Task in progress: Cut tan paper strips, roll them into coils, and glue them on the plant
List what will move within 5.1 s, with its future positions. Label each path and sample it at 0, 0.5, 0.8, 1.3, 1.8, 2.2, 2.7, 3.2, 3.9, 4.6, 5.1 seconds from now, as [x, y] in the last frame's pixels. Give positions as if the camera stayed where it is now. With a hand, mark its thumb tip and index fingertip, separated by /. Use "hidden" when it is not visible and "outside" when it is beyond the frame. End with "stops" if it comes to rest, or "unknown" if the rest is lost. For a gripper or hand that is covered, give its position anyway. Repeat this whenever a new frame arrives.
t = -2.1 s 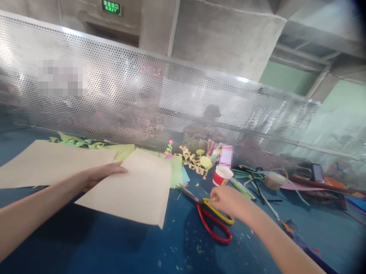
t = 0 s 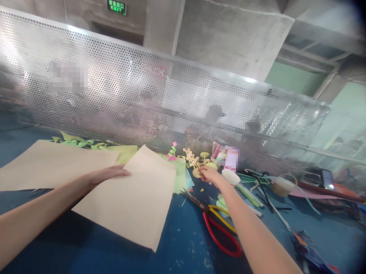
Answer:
green paper plant with pink flower and pink base: [173, 151] [173, 151] [173, 151] [173, 151] [173, 151] [173, 151] [173, 151] [173, 151] [174, 154] [167, 158] [166, 158]
right hand: [197, 171]/[197, 170] [199, 171]/[200, 170] [200, 171]/[201, 169] [199, 173]/[200, 170] [193, 170]/[194, 167] [193, 172]/[194, 170] [194, 170]/[196, 169] [171, 156]/[173, 153] [177, 156]/[179, 155] [194, 179]/[189, 172] [170, 159]/[170, 156]

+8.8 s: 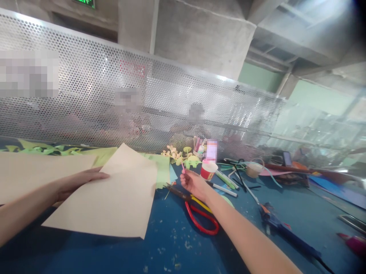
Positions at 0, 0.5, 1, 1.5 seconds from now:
right hand: [184, 170]/[184, 173] [185, 169]/[191, 177] [186, 168]/[193, 180] [185, 169]/[193, 180]

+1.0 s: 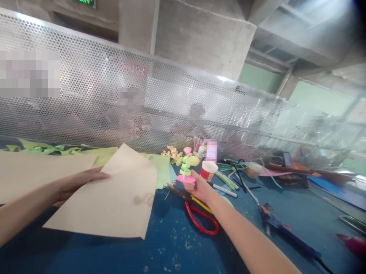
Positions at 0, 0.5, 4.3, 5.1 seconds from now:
green paper plant with pink flower and pink base: [186, 167] [186, 166] [189, 166] [163, 152]
left hand: [117, 175]/[121, 169] [116, 175]/[118, 170] [107, 173]/[113, 170] [101, 172]/[113, 167]
right hand: [186, 169]/[194, 181] [186, 169]/[193, 180] [182, 169]/[181, 170] [163, 157]/[161, 158]

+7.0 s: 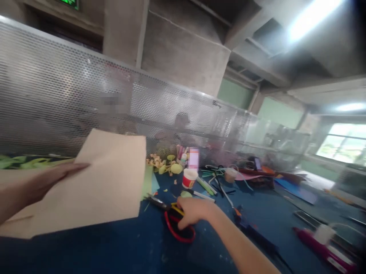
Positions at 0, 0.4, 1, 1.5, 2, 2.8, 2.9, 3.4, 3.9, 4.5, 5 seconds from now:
tan paper sheet: [98, 181] [117, 154] [128, 173] [131, 172] [130, 173] [108, 152] stops
red and yellow scissors: [173, 215] [180, 186] [179, 189] [175, 186] [177, 186] [164, 197] stops
left hand: [95, 164]/[96, 167] [99, 150]/[104, 147] [114, 162]/[117, 162] [121, 168]/[124, 164] [120, 169]/[121, 164] [91, 152]/[92, 152] [86, 151]/[87, 151] [90, 153]/[90, 151] stops
right hand: [180, 230]/[180, 214] [174, 180]/[170, 194] [159, 185]/[158, 178] [164, 187]/[167, 183] [166, 184]/[168, 184] [158, 183]/[150, 201] unknown

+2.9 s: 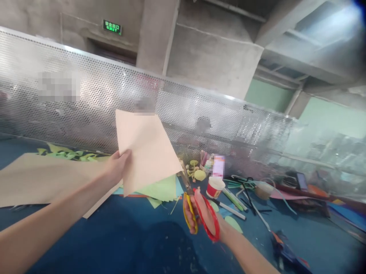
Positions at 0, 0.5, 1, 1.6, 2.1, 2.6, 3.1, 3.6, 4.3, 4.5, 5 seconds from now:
tan paper sheet: [146, 151] [148, 152] [149, 152] [148, 152] [148, 152] [149, 152] [148, 152] [150, 154] [153, 158] [157, 158] [159, 159]
left hand: [133, 151]/[133, 151] [136, 152]/[135, 151] [136, 153]/[136, 151] [136, 152]/[136, 150] [136, 153]/[136, 151] [136, 152]/[136, 150] [136, 152]/[135, 151] [139, 152]/[138, 152] [143, 154]/[144, 154] stops

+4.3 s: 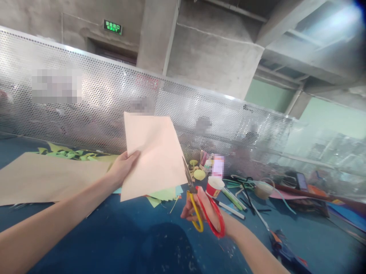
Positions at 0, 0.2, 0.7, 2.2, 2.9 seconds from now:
tan paper sheet: [153, 157] [156, 157] [159, 158] [165, 164] [165, 166]
red and yellow scissors: [198, 200] [199, 199] [200, 199] hidden [208, 197]
left hand: [143, 153]/[143, 153] [144, 154]/[145, 154] [145, 154]/[146, 153] [152, 158]/[152, 158] [153, 159]/[153, 159]
right hand: [197, 194]/[191, 207] [196, 187]/[189, 208] [197, 185]/[194, 205] unknown

